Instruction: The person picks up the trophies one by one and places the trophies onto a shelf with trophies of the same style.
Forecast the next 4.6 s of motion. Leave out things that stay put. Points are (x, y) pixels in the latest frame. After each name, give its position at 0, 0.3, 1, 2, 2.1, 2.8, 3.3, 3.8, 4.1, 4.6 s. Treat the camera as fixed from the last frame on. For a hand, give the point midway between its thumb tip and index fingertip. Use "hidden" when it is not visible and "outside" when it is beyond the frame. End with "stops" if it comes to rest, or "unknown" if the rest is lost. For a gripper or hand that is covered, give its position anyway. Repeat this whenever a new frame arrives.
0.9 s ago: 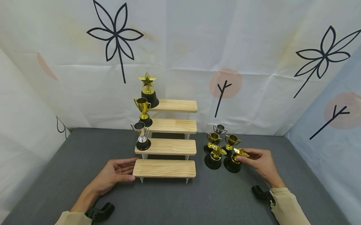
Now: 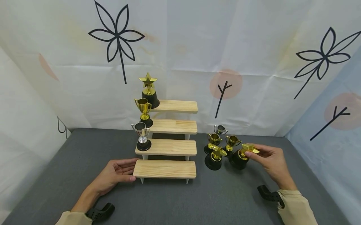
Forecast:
gold star trophy with black base: (242, 157) (246, 154) (247, 149) (227, 125) (224, 122) (204, 108) (194, 102) (186, 99) (183, 98) (178, 96)
right hand: (247, 150) (251, 147) (254, 141) (234, 117) (229, 113) (206, 97) (195, 91) (183, 87) (181, 86) (174, 84)

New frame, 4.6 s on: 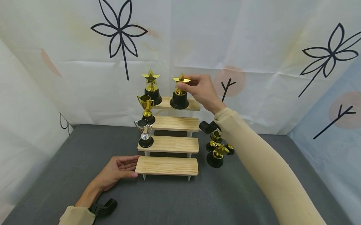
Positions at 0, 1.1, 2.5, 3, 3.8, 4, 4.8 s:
gold star trophy with black base: (180, 93) (173, 91) stops
right hand: (177, 81) (169, 79) (175, 79) (189, 83) (208, 102) (210, 107) (220, 128)

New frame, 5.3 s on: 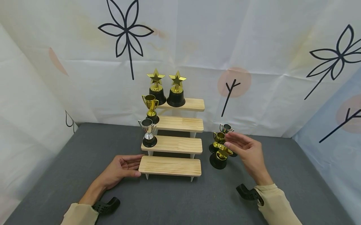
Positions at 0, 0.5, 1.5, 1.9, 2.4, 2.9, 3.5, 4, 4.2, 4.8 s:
gold star trophy with black base: (221, 156) (221, 156) (220, 156) (220, 157) (220, 158) (220, 158) (221, 157) (224, 154) (224, 153) (227, 150)
right hand: (227, 139) (226, 146) (223, 150) (222, 151) (222, 152) (222, 152) (224, 151) (228, 149) (230, 148) (235, 144)

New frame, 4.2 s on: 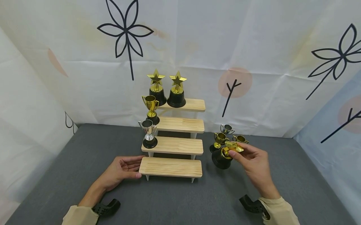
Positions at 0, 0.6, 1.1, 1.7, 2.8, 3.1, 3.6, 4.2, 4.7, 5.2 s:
gold star trophy with black base: (226, 154) (229, 151) (230, 140) (226, 125) (209, 102) (205, 98) (200, 95) (198, 93) stops
right hand: (231, 149) (236, 145) (236, 134) (231, 116) (211, 90) (206, 86) (199, 84) (197, 82) stops

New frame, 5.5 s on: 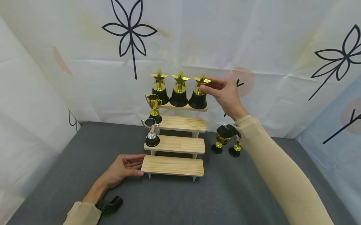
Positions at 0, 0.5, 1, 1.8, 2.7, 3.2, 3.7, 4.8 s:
right hand: (202, 83) (212, 88) (221, 97) (232, 116) (236, 135) (240, 135) (247, 137) (240, 142)

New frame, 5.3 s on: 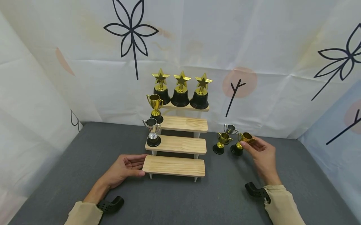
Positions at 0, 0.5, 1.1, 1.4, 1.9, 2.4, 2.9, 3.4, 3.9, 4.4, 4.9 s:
gold cup trophy with black base: (241, 144) (242, 142) (236, 144) (234, 144) (228, 144) (216, 139) (204, 127) (194, 116) (186, 112) (182, 111) (180, 112)
right hand: (243, 140) (245, 137) (239, 140) (237, 141) (232, 142) (219, 136) (205, 123) (194, 112) (185, 105) (181, 103) (179, 104)

